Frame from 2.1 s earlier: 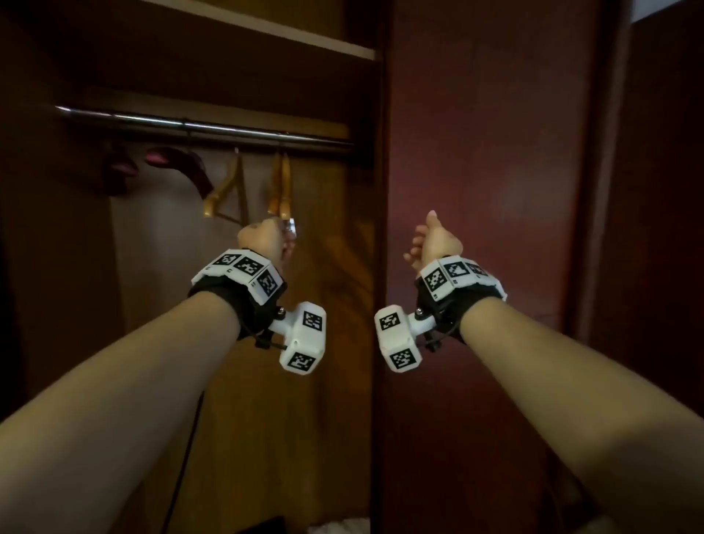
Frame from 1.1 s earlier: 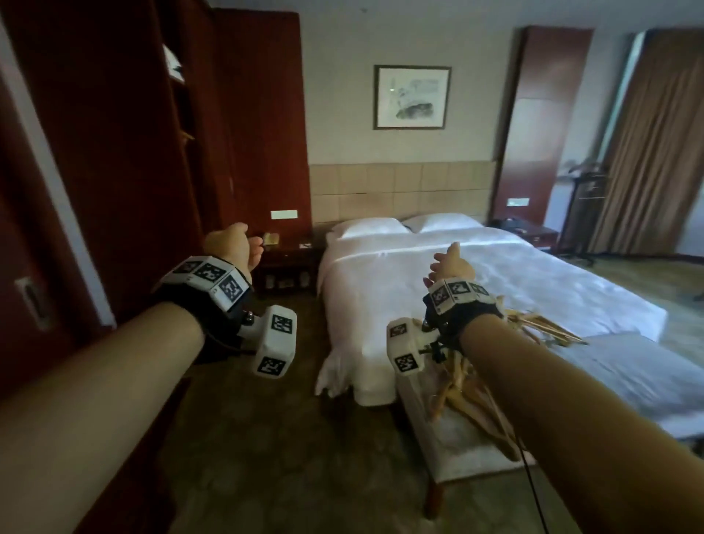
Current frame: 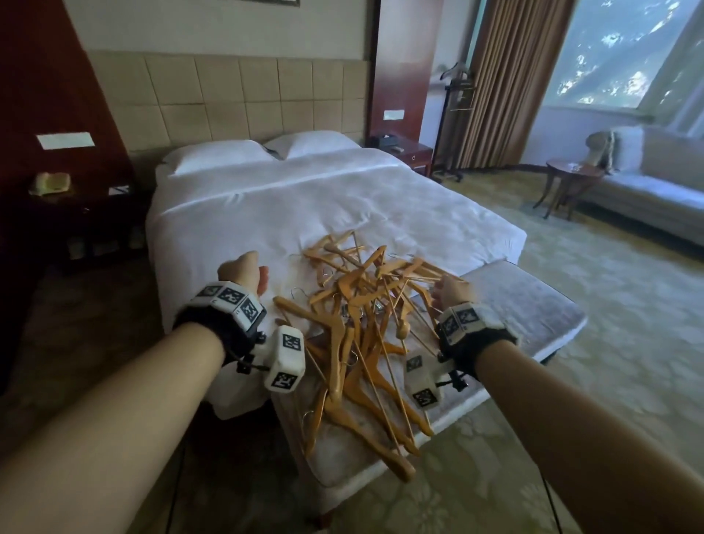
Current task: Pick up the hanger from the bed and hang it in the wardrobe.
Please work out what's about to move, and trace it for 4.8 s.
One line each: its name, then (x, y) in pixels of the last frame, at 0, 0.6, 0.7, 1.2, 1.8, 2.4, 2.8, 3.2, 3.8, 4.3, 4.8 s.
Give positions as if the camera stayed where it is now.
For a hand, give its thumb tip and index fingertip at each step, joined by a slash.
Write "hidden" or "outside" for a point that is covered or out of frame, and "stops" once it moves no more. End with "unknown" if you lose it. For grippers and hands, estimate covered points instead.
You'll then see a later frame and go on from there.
light wooden hanger: (329, 328) (329, 328) (329, 328) (330, 326) (300, 291) outside hidden hidden hidden hidden hidden
left hand: (255, 259)/(262, 266) (260, 315)/(266, 321) (260, 323)/(267, 328) (265, 350)/(271, 354) (259, 281)/(257, 292) outside unknown
right hand: (437, 278)/(429, 286) (359, 335)/(361, 344) (350, 345)/(353, 355) (318, 383)/(330, 382) (307, 309)/(314, 314) (8, 326)/outside unknown

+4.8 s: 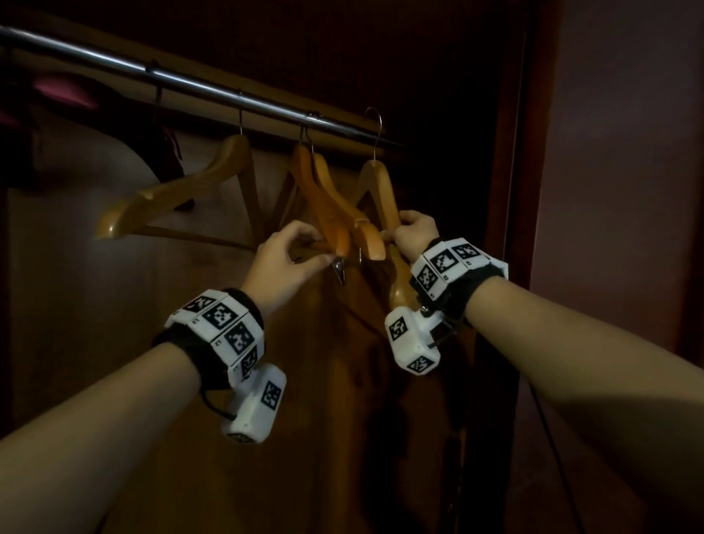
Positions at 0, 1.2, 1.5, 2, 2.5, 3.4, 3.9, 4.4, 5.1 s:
light wooden hanger: (381, 198) (370, 210) stops
left hand: (335, 254)/(328, 240) (322, 273)/(310, 246) (448, 285)/(446, 274) unknown
right hand: (381, 231)/(402, 211) (400, 225)/(408, 221) (561, 236)/(556, 242) unknown

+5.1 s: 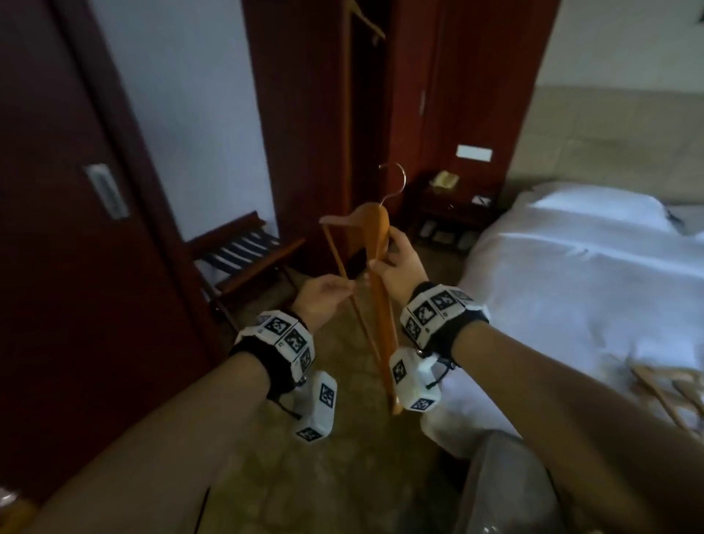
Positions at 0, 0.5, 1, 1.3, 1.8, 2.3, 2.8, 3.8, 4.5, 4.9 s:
orange-brown wooden hanger: (372, 233) outside outside outside outside hidden hidden outside stops
left hand: (347, 295)/(354, 295) outside outside outside unknown
right hand: (373, 263)/(386, 227) outside outside outside outside outside outside unknown

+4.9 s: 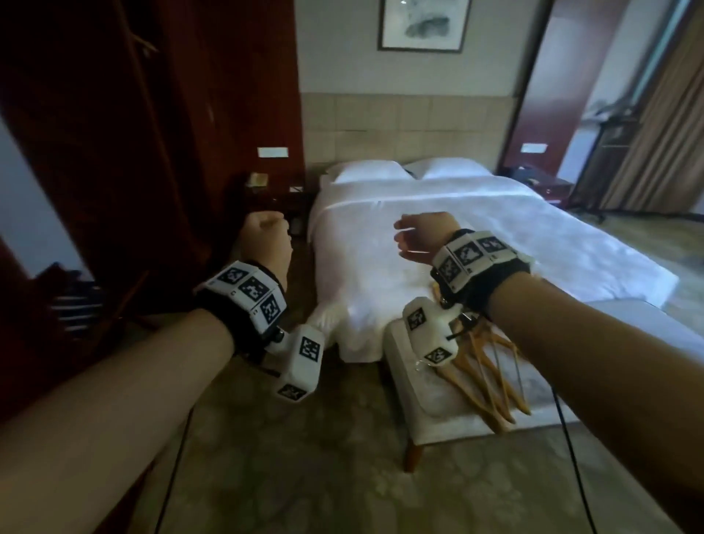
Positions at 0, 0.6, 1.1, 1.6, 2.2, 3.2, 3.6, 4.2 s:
wide-shouldered wooden hanger: (462, 385) (462, 385) (462, 385) (441, 369) (453, 281) outside hidden hidden
left hand: (277, 223)/(281, 210) (423, 269)/(428, 266) (412, 338)/(416, 335) (409, 365)/(413, 360) (415, 280)/(417, 277) (6, 343)/outside unknown
right hand: (401, 217)/(398, 228) (508, 297)/(507, 302) (474, 363)/(476, 371) (468, 402)/(469, 402) (462, 295)/(464, 295) outside/(41, 430) unknown

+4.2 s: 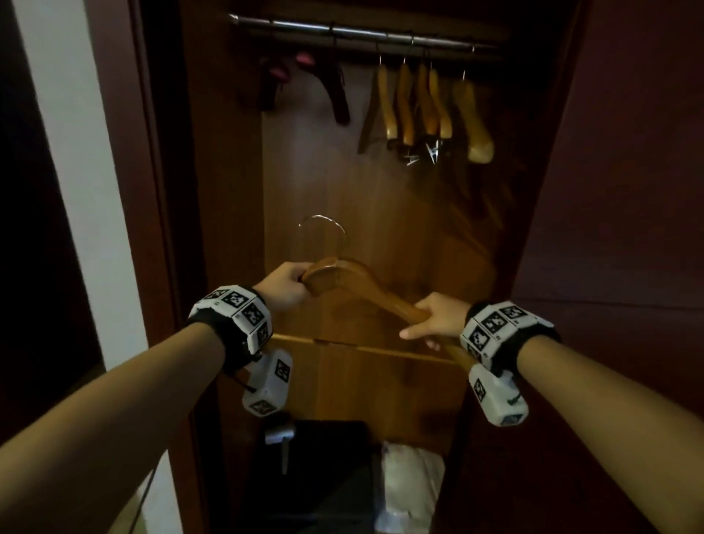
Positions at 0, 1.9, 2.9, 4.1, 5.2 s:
wide-shouldered wooden hanger: (350, 284) (338, 130) (341, 106) (341, 115) (341, 115)
left hand: (309, 300)/(323, 290) (293, 146)/(290, 138) (268, 138)/(273, 135) (392, 201)/(399, 192) unknown
right hand: (399, 337)/(415, 331) (319, 116)/(350, 118) (322, 93)/(338, 107) (440, 148)/(435, 169) unknown

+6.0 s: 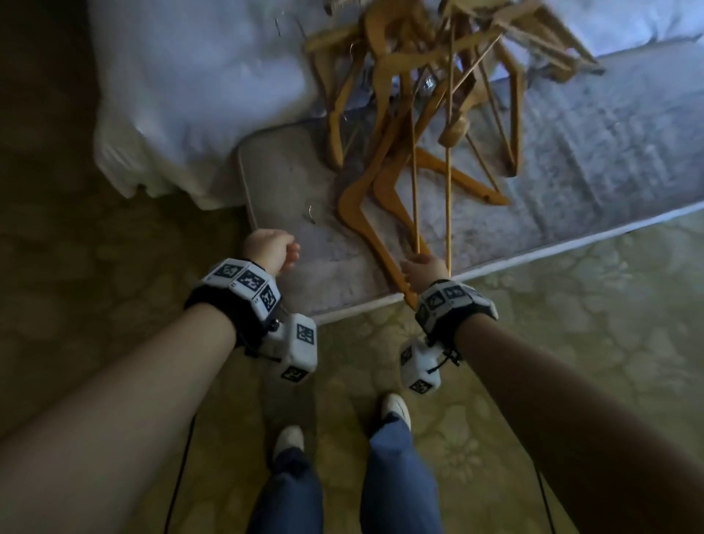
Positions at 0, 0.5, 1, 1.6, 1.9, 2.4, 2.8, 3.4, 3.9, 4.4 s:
notched orange wooden hanger: (356, 203) (352, 203) (328, 223) (212, 190) outside hidden hidden hidden hidden hidden
left hand: (287, 237)/(290, 235) (310, 246)/(312, 244) (345, 263)/(343, 273) (293, 236)/(299, 237) outside unknown
right hand: (394, 262)/(397, 266) (392, 271)/(388, 267) (372, 281)/(389, 273) (328, 241)/(316, 226) (12, 181)/outside unknown

